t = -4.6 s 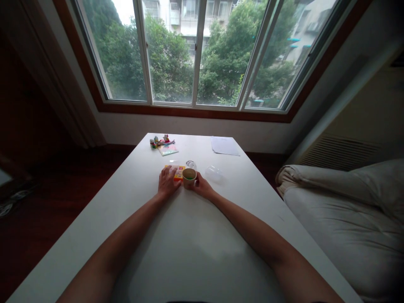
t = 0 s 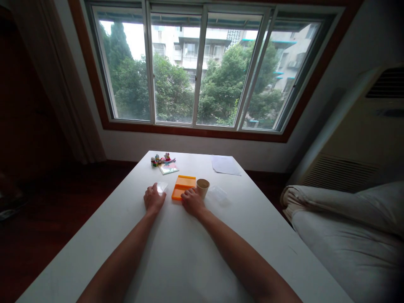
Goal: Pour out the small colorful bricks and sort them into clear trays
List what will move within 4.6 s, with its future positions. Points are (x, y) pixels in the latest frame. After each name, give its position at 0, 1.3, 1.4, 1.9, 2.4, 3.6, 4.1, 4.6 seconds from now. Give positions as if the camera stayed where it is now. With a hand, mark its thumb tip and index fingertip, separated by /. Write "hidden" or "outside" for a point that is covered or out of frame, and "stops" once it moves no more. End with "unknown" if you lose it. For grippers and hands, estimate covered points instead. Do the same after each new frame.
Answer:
clear hinged plastic box: (162, 188) (177, 195) (181, 196) (185, 199) (163, 190) stops
clear hinged plastic box: (218, 195) (218, 195) (218, 195) (218, 195) (217, 193) (183, 198) (185, 196) (207, 194)
left hand: (164, 192)/(157, 184) (178, 199)/(176, 185) (179, 201)/(178, 186) (174, 203)/(181, 191) (159, 191)/(157, 184) (183, 198)/(181, 187) (181, 201)/(180, 187) (186, 206)/(188, 191)
right hand: (183, 200)/(184, 199) (186, 198)/(184, 193) (190, 196)/(187, 191) (198, 191)/(195, 188) (215, 193)/(218, 188) (186, 200)/(183, 195) (192, 194)/(188, 193) (210, 181)/(209, 183)

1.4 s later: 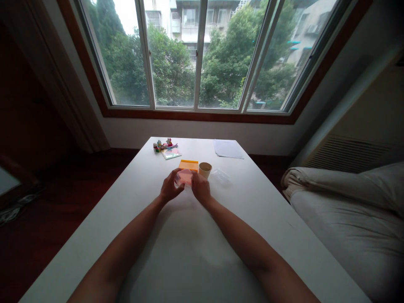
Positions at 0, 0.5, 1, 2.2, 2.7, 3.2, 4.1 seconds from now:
clear hinged plastic box: (184, 178) (188, 181) (167, 174) stops
clear hinged plastic box: (222, 177) (222, 177) (219, 176) (186, 180) (188, 178) (210, 176) (222, 177)
left hand: (182, 184)/(181, 170) (178, 185)/(184, 174) (163, 175)/(160, 169) (186, 181)/(184, 170) (184, 183)/(183, 170) (189, 187)/(190, 174) (185, 189)/(189, 186)
right hand: (192, 179)/(190, 174) (200, 174)/(197, 171) (217, 175)/(220, 171) (189, 182)/(185, 178) (194, 176)/(190, 176) (212, 163)/(211, 166) (217, 172)/(216, 173)

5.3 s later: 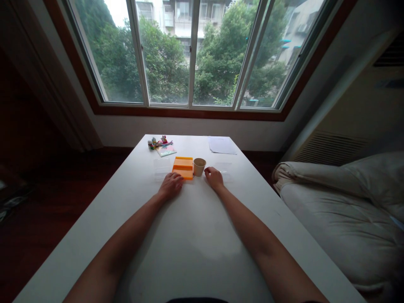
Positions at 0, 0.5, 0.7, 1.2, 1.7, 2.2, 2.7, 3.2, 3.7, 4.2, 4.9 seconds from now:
small clear plastic box with label: hidden hidden hidden (210, 167) (200, 162) (185, 173) (186, 175) (183, 176) (186, 177) (191, 180) (192, 177)
left hand: (181, 184)/(184, 180) (181, 184)/(184, 180) (181, 184)/(184, 181) (181, 184)/(184, 180) (184, 178)/(186, 171) (183, 174)/(185, 172) (187, 179)/(186, 169) (186, 180)/(184, 170) (186, 182)/(186, 170) (186, 181)/(190, 180) (188, 185)/(190, 174)
right hand: (207, 171)/(205, 172) (207, 171)/(203, 166) (207, 171)/(205, 165) (210, 169)/(212, 166) (203, 171)/(203, 164) (189, 181)/(187, 172) (189, 179)/(188, 173) (188, 181)/(187, 176) (194, 175)/(190, 171) (199, 169)/(196, 173) (219, 167)/(218, 168)

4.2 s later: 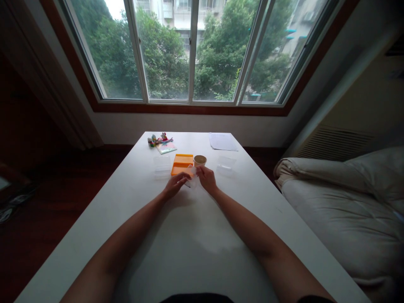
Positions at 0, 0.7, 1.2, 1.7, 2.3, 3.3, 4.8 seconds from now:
small clear plastic box with label: (191, 178) (192, 175) (194, 177) (189, 177) (217, 167) (212, 167) (213, 167)
left hand: (187, 179)/(190, 178) (188, 183)/(190, 172) (189, 184)/(191, 174) (188, 182)/(191, 173) (187, 181)/(192, 175) (187, 185)/(192, 183) (178, 177)/(180, 174)
right hand: (199, 167)/(196, 171) (220, 165)/(219, 166) (220, 165)/(218, 165) (194, 175)/(193, 172) (224, 163)/(222, 162) (218, 166)/(215, 163) (223, 167)/(220, 167)

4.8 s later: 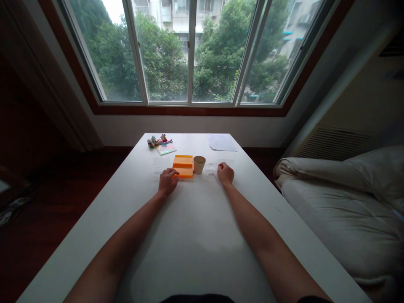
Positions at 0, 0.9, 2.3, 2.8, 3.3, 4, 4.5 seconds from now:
right hand: (222, 167)/(219, 167) (221, 168)/(219, 168) (212, 170)/(213, 167) (212, 170)/(212, 170) (211, 170)/(211, 171) (210, 170)/(211, 170) (214, 168)/(213, 168)

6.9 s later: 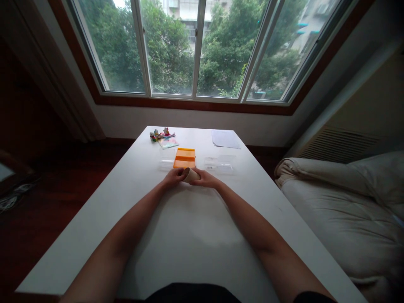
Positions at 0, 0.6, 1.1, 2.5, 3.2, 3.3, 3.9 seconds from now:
brown paper cup: (191, 175) (195, 176) (195, 177) (197, 177) (202, 172) (201, 168) (192, 163)
right hand: (191, 184)/(188, 172) (197, 180)/(195, 170) (198, 179)/(195, 168) (199, 178)/(197, 170) (203, 171)/(203, 167) (203, 168)/(202, 164) (196, 170)/(195, 153)

